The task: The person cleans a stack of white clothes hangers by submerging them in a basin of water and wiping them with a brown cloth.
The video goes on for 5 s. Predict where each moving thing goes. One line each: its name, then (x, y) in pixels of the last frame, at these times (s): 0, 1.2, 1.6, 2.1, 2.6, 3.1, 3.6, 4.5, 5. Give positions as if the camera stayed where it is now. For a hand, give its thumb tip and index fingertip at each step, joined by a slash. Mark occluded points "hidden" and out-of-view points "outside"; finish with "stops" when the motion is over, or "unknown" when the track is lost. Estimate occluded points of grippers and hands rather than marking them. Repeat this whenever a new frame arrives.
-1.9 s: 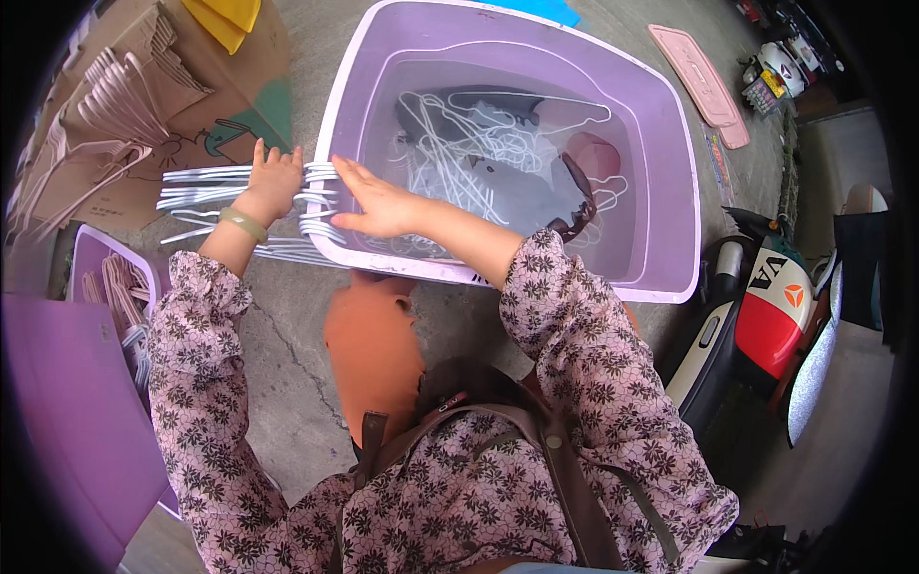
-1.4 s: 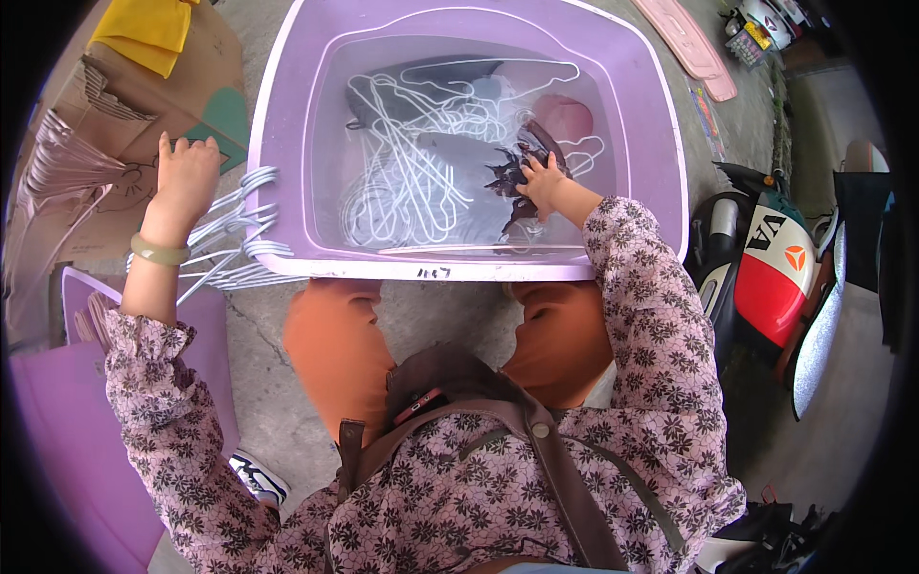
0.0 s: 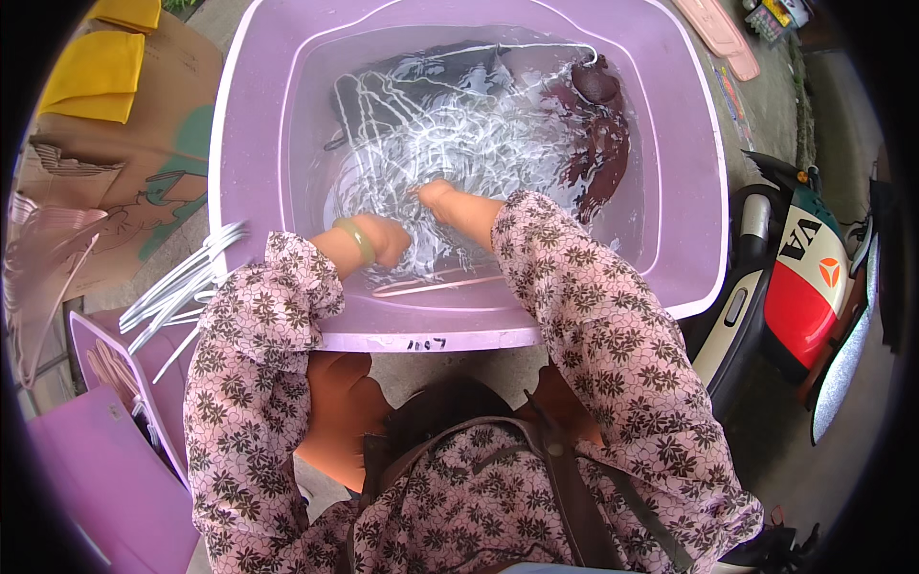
stack of white hangers: (395, 179) (379, 190) (386, 200) (411, 200) (406, 179) (409, 174) (402, 186) (358, 208) (410, 204)
single white hanger: hidden (540, 118) (576, 114) (638, 80) (500, 107) (567, 128) (572, 119) (446, 143) hidden
left hand: (388, 257)/(387, 254) (339, 107)/(352, 116) (367, 139)/(377, 126) (407, 146)/(423, 136) (407, 134)/(421, 126) (402, 124)/(419, 133) (384, 110)/(406, 108) (351, 140)/(386, 129) (369, 85)/(405, 80)
right hand: (410, 192)/(425, 196) (566, 119)/(554, 128) (612, 107)/(600, 110) (664, 32)/(656, 27) (631, 114)/(608, 97) (794, 237)/(741, 175) (645, 83)/(628, 100) (442, 95)/(440, 119) (414, 111)/(408, 126)

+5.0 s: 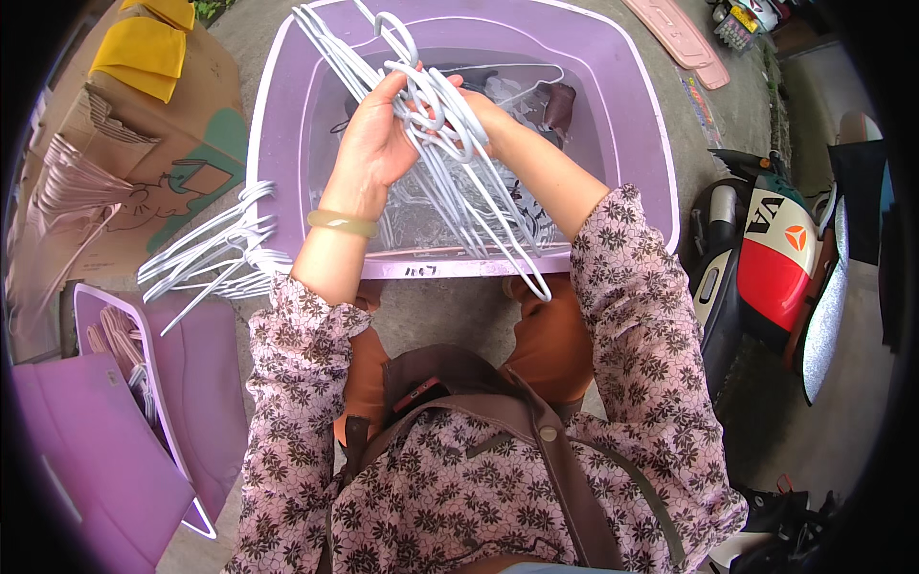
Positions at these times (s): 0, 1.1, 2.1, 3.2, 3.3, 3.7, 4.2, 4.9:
stack of white hangers: (428, 132) (363, 114) (370, 139) (358, 152) (346, 159) (323, 164) (339, 166) (365, 149)
small bunch of white hangers: hidden (491, 159) (599, 187) (490, 152) stops
single white hanger: hidden hidden hidden (506, 101) (519, 100) (573, 87) (581, 96) (658, 58)
left hand: (404, 67)/(428, 66) (305, 59)/(325, 60) (300, 80)/(317, 60) (359, 100)/(383, 91) (352, 106)/(377, 99) (328, 122)/(363, 112) (335, 100)/(331, 117) (388, 131)/(416, 99)
right hand: (426, 97)/(421, 109) (508, 163)/(507, 151) (618, 192)/(615, 184) (486, 87)/(503, 90) (500, 79)/(516, 86) (556, 30)/(549, 52) (594, 10)/(584, 38) outside

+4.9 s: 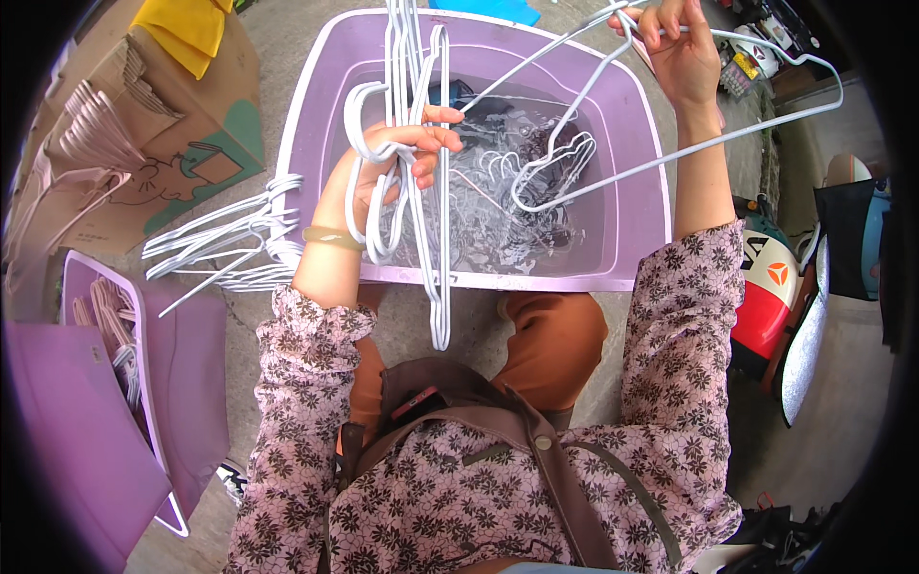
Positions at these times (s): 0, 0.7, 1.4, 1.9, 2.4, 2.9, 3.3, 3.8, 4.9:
stack of white hangers: (406, 158) (430, 166) (439, 156) (444, 158) (449, 146) (394, 124) (366, 123) (398, 132) (395, 149)
small bunch of white hangers: (543, 172) (543, 172) (543, 172) (543, 172) (543, 172) (551, 177) (529, 166) (578, 99) (479, 195)
single white hanger: (668, 108) (574, 137) hidden hidden hidden hidden hidden hidden hidden
left hand: (433, 145)/(456, 119) (444, 107)/(462, 125) (406, 94)/(439, 88) (433, 99)/(450, 96) (458, 106)/(477, 100) (374, 74)/(389, 73) (342, 83)/(352, 80) (384, 90)/(400, 81) (394, 111)/(401, 103)
right hand: (700, 0)/(681, 35) (520, 0)/(530, 56) (450, 151)/(450, 134) (485, 196)/(495, 69) (437, 141)/(444, 100) (551, 171)/(557, 173) (491, 176)/(494, 177) (554, 81)/(558, 81) (537, 191)/(506, 174)

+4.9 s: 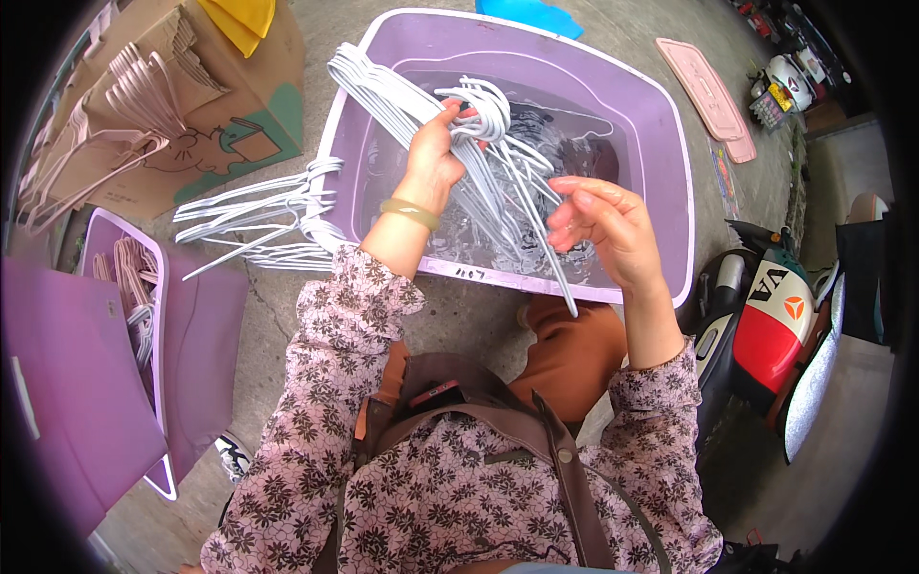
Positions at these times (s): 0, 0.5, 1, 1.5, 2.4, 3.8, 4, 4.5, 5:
stack of white hangers: (448, 143) (438, 144) (462, 154) (467, 151) (481, 163) (486, 166) (488, 155) (460, 135) (460, 154)
small bunch of white hangers: (528, 194) (527, 159) (550, 144) (549, 158) (576, 173) hidden hidden hidden hidden
single white hanger: hidden hidden hidden hidden hidden hidden hidden (524, 215) (572, 186)
left hand: (451, 107)/(459, 101) (438, 115)/(460, 112) (462, 120)/(480, 127) (474, 122)/(488, 125) (484, 128)/(498, 126) (471, 120)/(484, 114) (462, 105)/(479, 98) (440, 82)/(460, 76) (435, 86)/(457, 78)
right hand: (583, 197)/(555, 179) (497, 172)/(491, 156) (524, 165)/(510, 155) (522, 159)/(511, 170) (600, 165)/(594, 154) (677, 202)/(684, 199) (661, 225)/(666, 220) (525, 243)/(526, 252) (648, 230)/(634, 223)

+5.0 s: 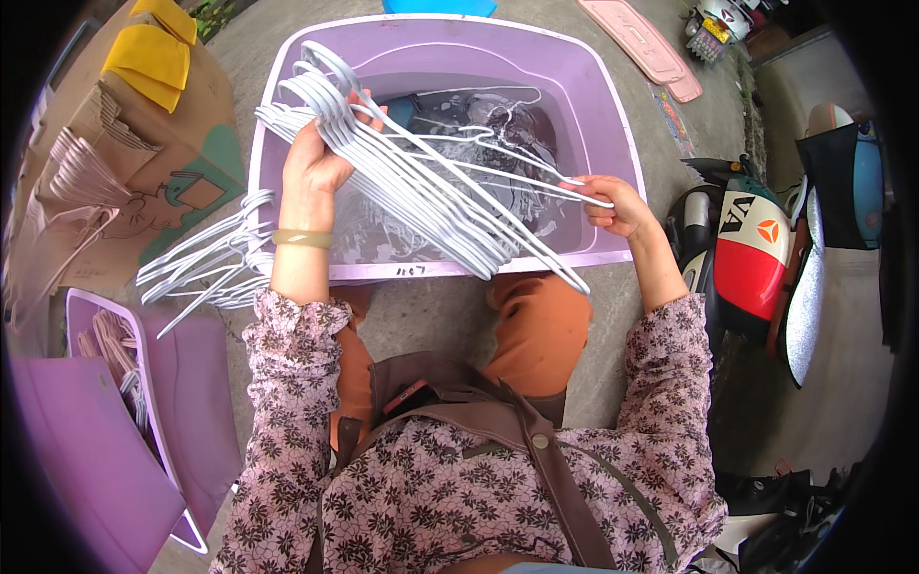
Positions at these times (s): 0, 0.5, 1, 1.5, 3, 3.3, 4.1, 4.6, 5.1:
stack of white hangers: (370, 161) (400, 156) (393, 151) (386, 153) (392, 162) (391, 129) (437, 153) (411, 127) (423, 112)
brown cloth: (526, 141) (526, 141) (526, 141) (526, 141) (538, 143) (459, 155) (456, 168) (507, 201) (499, 203)
single white hanger: (495, 161) (459, 138) hidden hidden hidden hidden hidden hidden hidden
left hand: (332, 102)/(350, 89) (353, 98)/(379, 88) (338, 92)/(352, 79) (358, 101)/(375, 90) (377, 122)/(390, 110) (429, 127)/(434, 122) (411, 117)/(432, 110) (391, 86)/(412, 84) (411, 81)/(441, 81)
right hand: (584, 185)/(569, 182) (550, 207)/(538, 187) (555, 182)/(533, 189) (484, 202)/(484, 223) (563, 103)/(557, 106) (485, 113)/(471, 106) (451, 149)/(463, 118) (500, 215)/(494, 148) (484, 196)/(495, 154)

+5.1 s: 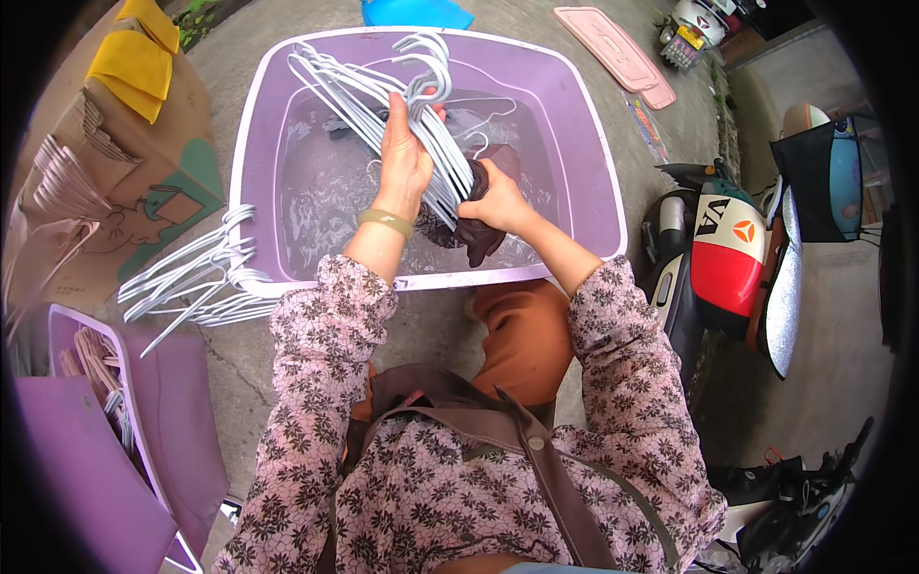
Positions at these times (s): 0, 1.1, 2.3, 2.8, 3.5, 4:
stack of white hangers: (402, 126) (383, 111) (420, 133) (415, 113) (426, 152) (409, 179)
brown cloth: (477, 215) (474, 216) (433, 61) (480, 44) (463, 113) (468, 125)
left hand: (391, 95)/(420, 95) (401, 85)/(399, 87) (446, 140)/(443, 153) (445, 97)/(439, 108) (460, 140)/(447, 147) (432, 158)/(428, 166)
right hand: (462, 208)/(472, 167) (496, 185)/(475, 179) (413, 42)/(404, 45) (464, 27)/(469, 22) (457, 132)/(452, 103) (463, 125)/(459, 101)

